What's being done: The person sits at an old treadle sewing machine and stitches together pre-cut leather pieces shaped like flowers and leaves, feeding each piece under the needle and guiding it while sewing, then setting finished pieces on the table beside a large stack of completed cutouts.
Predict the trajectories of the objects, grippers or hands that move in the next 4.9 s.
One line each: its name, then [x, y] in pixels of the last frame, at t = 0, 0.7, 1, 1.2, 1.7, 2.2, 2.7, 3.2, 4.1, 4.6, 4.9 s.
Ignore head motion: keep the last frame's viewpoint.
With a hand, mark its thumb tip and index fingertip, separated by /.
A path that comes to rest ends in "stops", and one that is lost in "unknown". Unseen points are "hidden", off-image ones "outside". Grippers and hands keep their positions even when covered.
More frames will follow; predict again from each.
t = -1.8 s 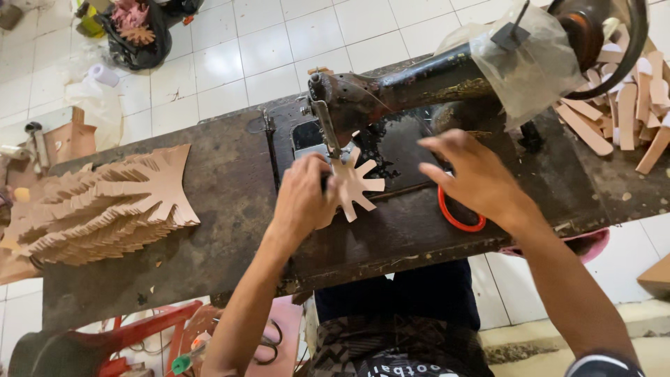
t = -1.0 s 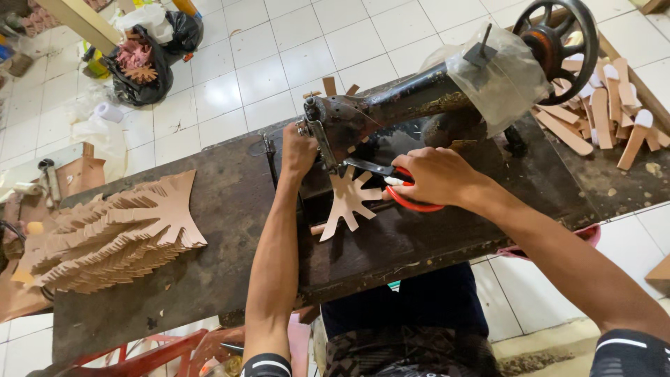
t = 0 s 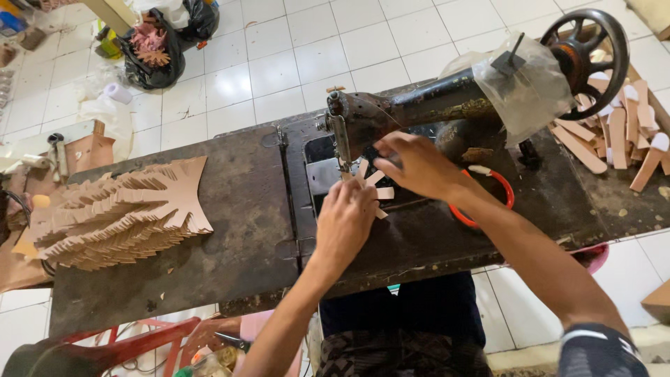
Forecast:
left hand: [375, 203]/[371, 190] [370, 204]/[373, 186] [372, 210]/[368, 189] [374, 206]/[367, 187] [374, 207]/[371, 190] [373, 206]/[371, 189] [371, 205]/[371, 190] [371, 204]/[371, 190] [367, 188]/[366, 177] [362, 184]/[362, 178] [361, 183]/[360, 175]
right hand: [379, 163]/[381, 144] [357, 164]/[364, 155] [355, 163]/[357, 152] [353, 160]/[354, 146] [362, 141]/[375, 139] [362, 138]/[370, 139] stops

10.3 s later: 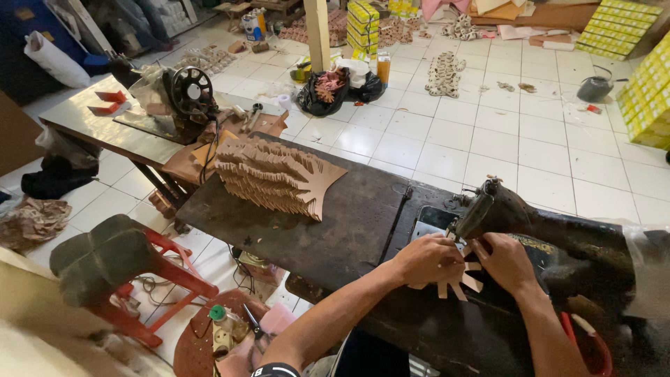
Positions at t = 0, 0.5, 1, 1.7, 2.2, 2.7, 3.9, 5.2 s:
left hand: [461, 268]/[461, 262] [461, 269]/[460, 263] [461, 269]/[461, 264] [460, 269]/[460, 263] [460, 268]/[461, 262] [459, 269]/[459, 262] [446, 288]/[466, 270] [460, 284]/[466, 266]
right hand: [473, 243]/[482, 244] [473, 243]/[480, 243] [472, 244]/[479, 244] [473, 243]/[483, 245] [472, 242]/[481, 242] [475, 240]/[480, 238] [481, 247]/[470, 236] [481, 250]/[473, 249]

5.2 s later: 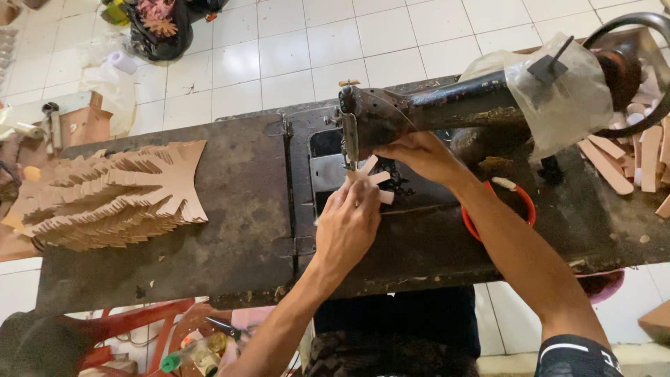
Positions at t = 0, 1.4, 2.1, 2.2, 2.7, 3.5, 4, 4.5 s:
tan flower-shaped leather cutout: [360, 188] [344, 159] [345, 153] [345, 154] [321, 174] [357, 198] [358, 194] [360, 189]
left hand: [376, 207]/[373, 186] [332, 177]/[339, 153] [351, 176]/[346, 155] [350, 176]/[348, 156] [349, 195]/[332, 168] [364, 211]/[364, 186] [365, 215]/[375, 196] [383, 213]/[378, 194]
right hand: [384, 152]/[378, 152] [379, 154]/[377, 156] [376, 155]/[372, 155] [375, 155]/[370, 157] [375, 157]/[377, 165] [374, 157]/[376, 159] [377, 149]/[375, 149] [379, 152]/[386, 161]

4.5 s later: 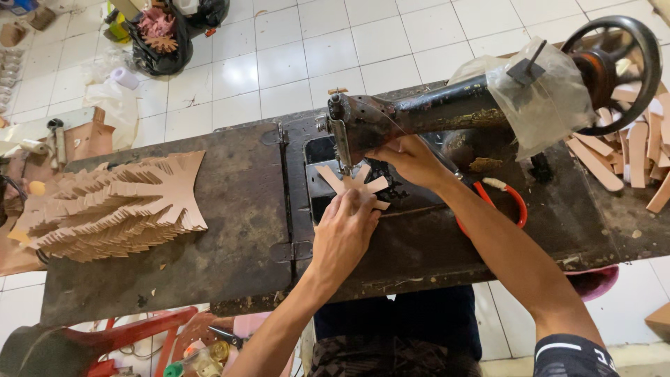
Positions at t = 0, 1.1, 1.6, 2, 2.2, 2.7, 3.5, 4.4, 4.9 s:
tan flower-shaped leather cutout: [354, 192] [334, 174] [339, 162] [334, 156] [322, 152] [337, 198] [350, 198] [350, 197] [344, 186]
left hand: [378, 214]/[371, 196] [326, 203]/[326, 185] [347, 184]/[339, 161] [344, 180]/[340, 164] [341, 182]/[335, 166] [364, 222]/[345, 196] [371, 218]/[370, 203] [373, 215]/[370, 199] [373, 212]/[367, 202]
right hand: [373, 156]/[381, 165] [372, 159]/[372, 165] [370, 159]/[367, 161] [368, 160]/[359, 154] [366, 162]/[367, 170] [370, 164]/[359, 145] [367, 161]/[377, 168] [366, 162]/[381, 171] [367, 162]/[375, 171]

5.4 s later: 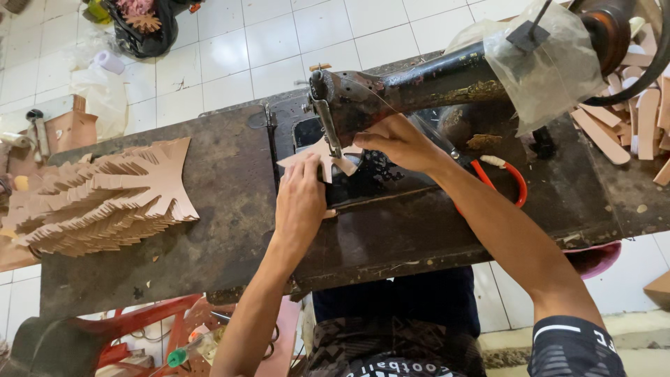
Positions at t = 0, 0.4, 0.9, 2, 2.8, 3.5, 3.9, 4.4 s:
tan flower-shaped leather cutout: [325, 158] [329, 147] [317, 141] [340, 186] [326, 155] [337, 148] [309, 134] [343, 183]
left hand: [320, 179]/[315, 157] [336, 167]/[327, 146] [332, 167]/[323, 152] [362, 203]/[363, 185] [327, 186]/[319, 169] [339, 166]/[337, 144] [335, 174]/[322, 150] [356, 205]/[346, 181]
right hand: [357, 140]/[360, 144] [355, 142]/[343, 125] [357, 142]/[370, 151] [357, 142]/[367, 146] [355, 143]/[347, 138] [357, 143]/[343, 115] [357, 144]/[344, 119] [351, 145]/[357, 145]

